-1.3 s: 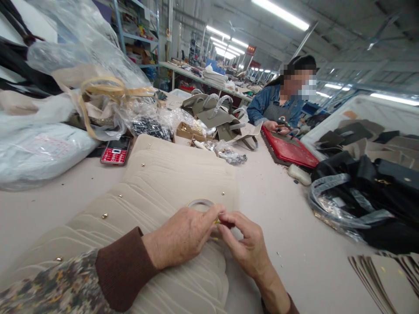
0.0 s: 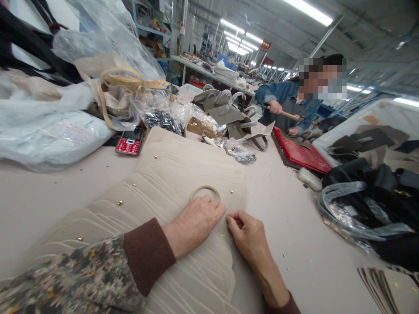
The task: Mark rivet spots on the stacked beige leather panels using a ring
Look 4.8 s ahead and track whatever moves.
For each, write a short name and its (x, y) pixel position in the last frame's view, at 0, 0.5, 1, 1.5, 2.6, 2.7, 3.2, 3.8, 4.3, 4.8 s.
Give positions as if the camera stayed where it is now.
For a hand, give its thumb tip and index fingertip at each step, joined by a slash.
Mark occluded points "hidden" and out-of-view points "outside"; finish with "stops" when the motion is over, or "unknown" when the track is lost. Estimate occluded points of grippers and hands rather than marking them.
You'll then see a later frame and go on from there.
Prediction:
thin tan tape ring: (206, 199) (204, 199) (211, 197) (212, 202) (204, 197) (204, 198) (203, 198) (203, 192) (215, 196) (210, 199)
left hand: (214, 215)/(216, 221) (213, 214)/(216, 220) (217, 212)/(224, 215) (222, 218)/(234, 206) (215, 214)/(215, 218) (214, 214)/(215, 218) (212, 213)/(215, 217) (213, 206)/(215, 210) (219, 212)/(223, 215) (222, 217)/(231, 209)
right hand: (230, 217)/(227, 220) (233, 221)/(228, 221) (229, 222)/(234, 241) (233, 217)/(224, 217) (231, 207)/(228, 212) (230, 206)/(227, 211) (232, 210)/(229, 211) (233, 215)/(230, 222) (240, 207)/(237, 203) (231, 215)/(225, 213)

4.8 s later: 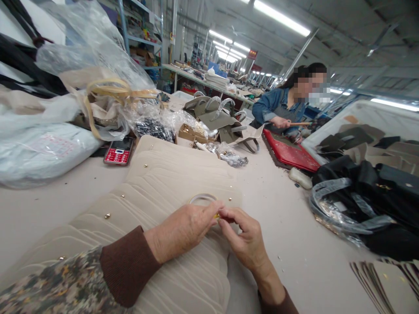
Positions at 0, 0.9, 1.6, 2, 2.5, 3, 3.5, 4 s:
left hand: (215, 223)/(223, 214) (208, 219)/(210, 225) (206, 221)/(210, 226) (212, 225)/(211, 231) (216, 220)/(219, 224) (218, 229)/(230, 216) (219, 224)/(218, 232) (207, 220)/(210, 226)
right hand: (224, 220)/(217, 218) (233, 221)/(233, 226) (230, 225)/(233, 224) (229, 225)/(226, 228) (228, 227)/(232, 247) (228, 228)/(220, 230) (226, 224)/(223, 227) (230, 218)/(229, 222)

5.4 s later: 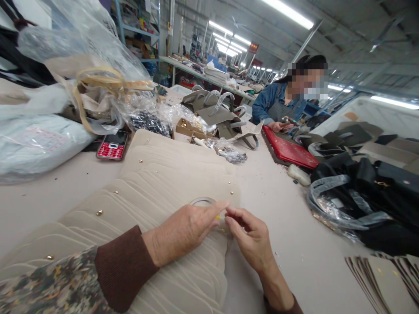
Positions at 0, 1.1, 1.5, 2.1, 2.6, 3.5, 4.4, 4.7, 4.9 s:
thin tan tape ring: (203, 208) (194, 197) (196, 200) (196, 199) (204, 201) (202, 206) (194, 199) stops
left hand: (216, 223)/(228, 207) (206, 210)/(207, 214) (203, 216)/(206, 221) (206, 214)/(207, 220) (212, 216)/(216, 221) (213, 217)/(213, 225) (203, 216)/(206, 220) stops
right hand: (229, 219)/(224, 212) (232, 217)/(232, 221) (229, 220)/(227, 226) (231, 221)/(229, 226) (223, 228)/(228, 245) (223, 219)/(219, 223) (224, 207)/(225, 207) (229, 209)/(229, 212) (226, 209)/(224, 213)

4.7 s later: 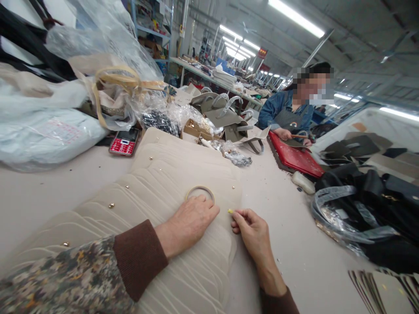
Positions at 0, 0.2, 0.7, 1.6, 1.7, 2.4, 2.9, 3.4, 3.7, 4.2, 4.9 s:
thin tan tape ring: (200, 198) (200, 199) (206, 202) (206, 203) (207, 204) (210, 203) (198, 197) (199, 197) (201, 197) (201, 197) (208, 206)
left hand: (208, 215)/(210, 219) (207, 214)/(210, 219) (216, 214)/(222, 216) (215, 219)/(225, 204) (217, 220)/(227, 205) (218, 219)/(219, 227) (207, 211)/(210, 215) (205, 210)/(211, 214) (207, 210)/(211, 215) (208, 212)/(210, 218) (219, 221)/(232, 206)
right hand: (233, 211)/(232, 215) (230, 211)/(228, 215) (228, 219)/(225, 226) (232, 218)/(228, 216) (231, 220)/(226, 214) (230, 214)/(228, 219) (234, 210)/(232, 215) (238, 209)/(240, 211) (234, 211)/(231, 215) (231, 226)/(232, 232) (230, 220)/(224, 222)

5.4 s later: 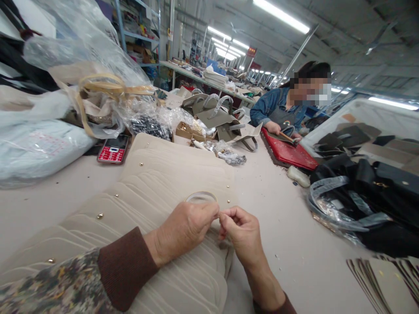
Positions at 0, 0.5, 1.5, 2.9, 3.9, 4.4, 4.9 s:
thin tan tape ring: (201, 204) (194, 198) (194, 199) (191, 189) (201, 200) hidden hidden
left hand: (212, 217)/(213, 225) (203, 213)/(205, 218) (206, 213)/(207, 217) (197, 201)/(197, 206) (205, 211)/(217, 197) unknown
right hand: (220, 213)/(220, 220) (228, 200)/(230, 206) (226, 203)/(224, 209) (232, 205)/(231, 201) (219, 212)/(212, 209) unknown

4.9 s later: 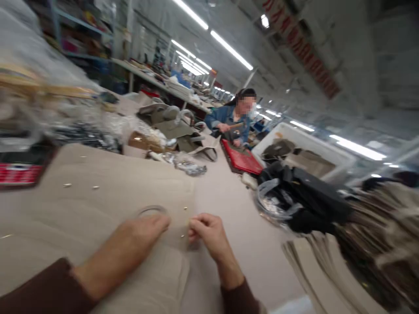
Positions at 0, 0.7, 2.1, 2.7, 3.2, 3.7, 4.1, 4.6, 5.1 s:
thin tan tape ring: hidden (141, 223) (150, 226) (148, 226) (141, 218) (142, 218) (142, 219) (144, 217) (149, 224)
right hand: (180, 221)/(180, 228) (177, 240)/(176, 249) (176, 233)/(170, 229) (171, 234)/(167, 239) (182, 219)/(183, 224) (177, 221)/(179, 220) (178, 224)/(177, 229) (172, 240)/(176, 254) (170, 233)/(161, 238)

